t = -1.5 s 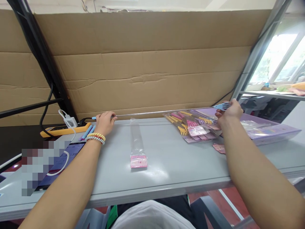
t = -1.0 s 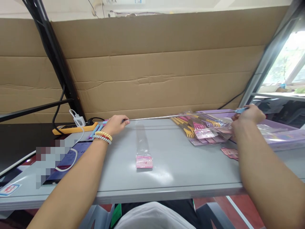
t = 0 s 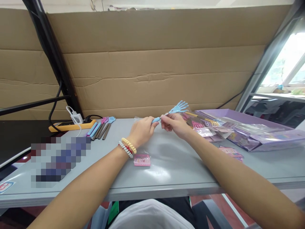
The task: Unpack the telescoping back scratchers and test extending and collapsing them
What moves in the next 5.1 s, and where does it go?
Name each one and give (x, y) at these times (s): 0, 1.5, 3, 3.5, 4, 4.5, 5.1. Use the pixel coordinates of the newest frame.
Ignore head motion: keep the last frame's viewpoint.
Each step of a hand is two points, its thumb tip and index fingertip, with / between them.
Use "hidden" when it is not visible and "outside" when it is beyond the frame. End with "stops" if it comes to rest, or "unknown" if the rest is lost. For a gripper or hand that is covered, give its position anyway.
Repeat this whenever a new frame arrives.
blue-claw telescoping back scratcher: (167, 114) (165, 131) (191, 132) (184, 179) (183, 180) (204, 108) (199, 91)
blue handle grip: (153, 121) (149, 128) (148, 127) (148, 130) (149, 133) (156, 126) hidden
left hand: (156, 123)/(154, 126) (157, 130)/(146, 132) (152, 130)/(149, 133) (151, 133)/(146, 134) (151, 131)/(146, 133) (164, 127)/(161, 126) (162, 119)/(162, 125)
right hand: (161, 115)/(164, 124) (154, 129)/(171, 133) (161, 121)/(161, 137) (150, 157)/(163, 156) (149, 163)/(165, 157) (174, 109)/(172, 121) (192, 98)/(170, 115)

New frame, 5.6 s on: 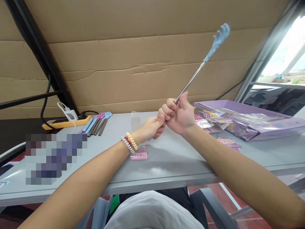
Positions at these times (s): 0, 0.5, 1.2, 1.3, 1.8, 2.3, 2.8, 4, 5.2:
blue-claw telescoping back scratcher: (192, 81) (191, 83) (201, 79) (199, 81) (202, 83) (204, 81) (199, 82) (199, 76) (198, 79)
left hand: (167, 111)/(162, 126) (168, 113)/(165, 129) (167, 110)/(166, 127) (166, 110)/(165, 128) (166, 111)/(161, 128) (168, 109)/(159, 131) (166, 114)/(165, 128) (164, 112)/(160, 134) (165, 110)/(158, 131)
right hand: (193, 85)/(177, 109) (193, 85)/(180, 109) (198, 85)/(185, 109) (198, 85)/(185, 109) (200, 86)/(185, 110) (204, 83)/(187, 107) (197, 86)/(183, 105) (192, 83)/(183, 105) (190, 89)/(179, 103)

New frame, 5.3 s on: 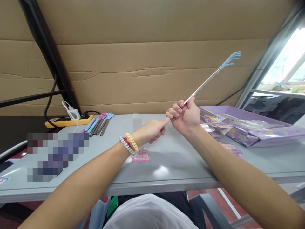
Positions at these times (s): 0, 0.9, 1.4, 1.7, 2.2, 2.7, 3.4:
blue-claw telescoping back scratcher: (203, 86) (203, 88) (194, 84) (172, 95) (165, 97) (161, 99) (145, 121)
blue handle grip: (160, 130) (166, 129) (136, 110) (104, 110) hidden hidden hidden
left hand: (171, 116)/(162, 133) (169, 132)/(163, 137) (136, 112)/(136, 113) (107, 113)/(103, 115) (99, 121)/(91, 118) (105, 113)/(97, 116) (128, 113)/(118, 119)
right hand: (195, 94)/(184, 107) (204, 96)/(193, 104) (191, 91)/(186, 104) (174, 99)/(174, 113) (167, 105)/(170, 118) (162, 113)/(171, 120) (161, 125)/(169, 127)

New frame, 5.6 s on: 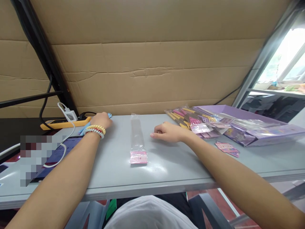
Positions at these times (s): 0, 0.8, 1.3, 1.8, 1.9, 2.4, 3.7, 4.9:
blue-claw telescoping back scratcher: (108, 118) (103, 126) stops
clear plastic sleeve: (137, 140) (137, 151) (153, 125) (156, 127) (156, 125) (145, 157) (143, 167) (146, 167)
pink label card: (139, 158) (121, 163) (139, 134) (146, 137) (144, 129) (147, 123) (165, 106) (219, 145)
left hand: (115, 120)/(110, 121) (148, 139)/(148, 139) (123, 104)/(136, 118) (145, 146)/(147, 125) (148, 137)/(148, 125) (149, 126)/(143, 129) (151, 136)/(155, 129) (153, 128)/(152, 114)
right hand: (151, 135)/(161, 139) (153, 134)/(151, 121) (167, 117)/(167, 119) (165, 118)/(167, 123) (166, 120)/(167, 123) (156, 133)/(157, 130) (168, 107)/(170, 110) (214, 139)/(220, 137)

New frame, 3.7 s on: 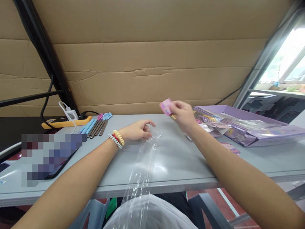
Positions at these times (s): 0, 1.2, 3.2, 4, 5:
pink label card: (166, 106) (220, 145) (229, 150) stops
left hand: (152, 136)/(156, 129) (154, 127)/(153, 114) (144, 116)/(143, 114) (140, 114)/(140, 116) (147, 118)/(145, 128)
right hand: (170, 107)/(171, 110) (215, 139)/(221, 138) (196, 109)/(201, 109) unknown

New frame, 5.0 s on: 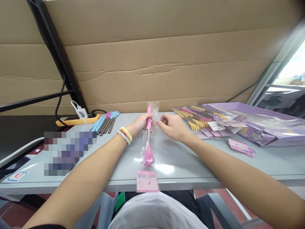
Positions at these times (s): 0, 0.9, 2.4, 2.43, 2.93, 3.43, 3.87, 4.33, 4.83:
pink telescoping back scratcher: (149, 135) (157, 131) (145, 106) (145, 106) (148, 110) (190, 78) (190, 90) (171, 113) (176, 106)
clear plastic sleeve with pink label: (149, 145) (145, 142) (130, 101) (131, 101) (131, 105) (131, 108) (153, 144) (149, 148) (151, 154)
left hand: (154, 115)/(152, 125) (163, 115)/(163, 130) (142, 97)/(140, 106) (142, 97)/(140, 106) (127, 101)/(127, 102) (120, 105)/(121, 105) (149, 124)/(146, 124) (149, 126)/(146, 120) (164, 119)/(163, 123)
right hand: (158, 121)/(162, 125) (168, 114)/(173, 119) (165, 113)/(167, 116) (164, 116)/(165, 118) (166, 120)/(164, 117) (186, 97)/(192, 107) (185, 93)/(186, 102) (166, 116)/(171, 119) (166, 110)/(168, 114)

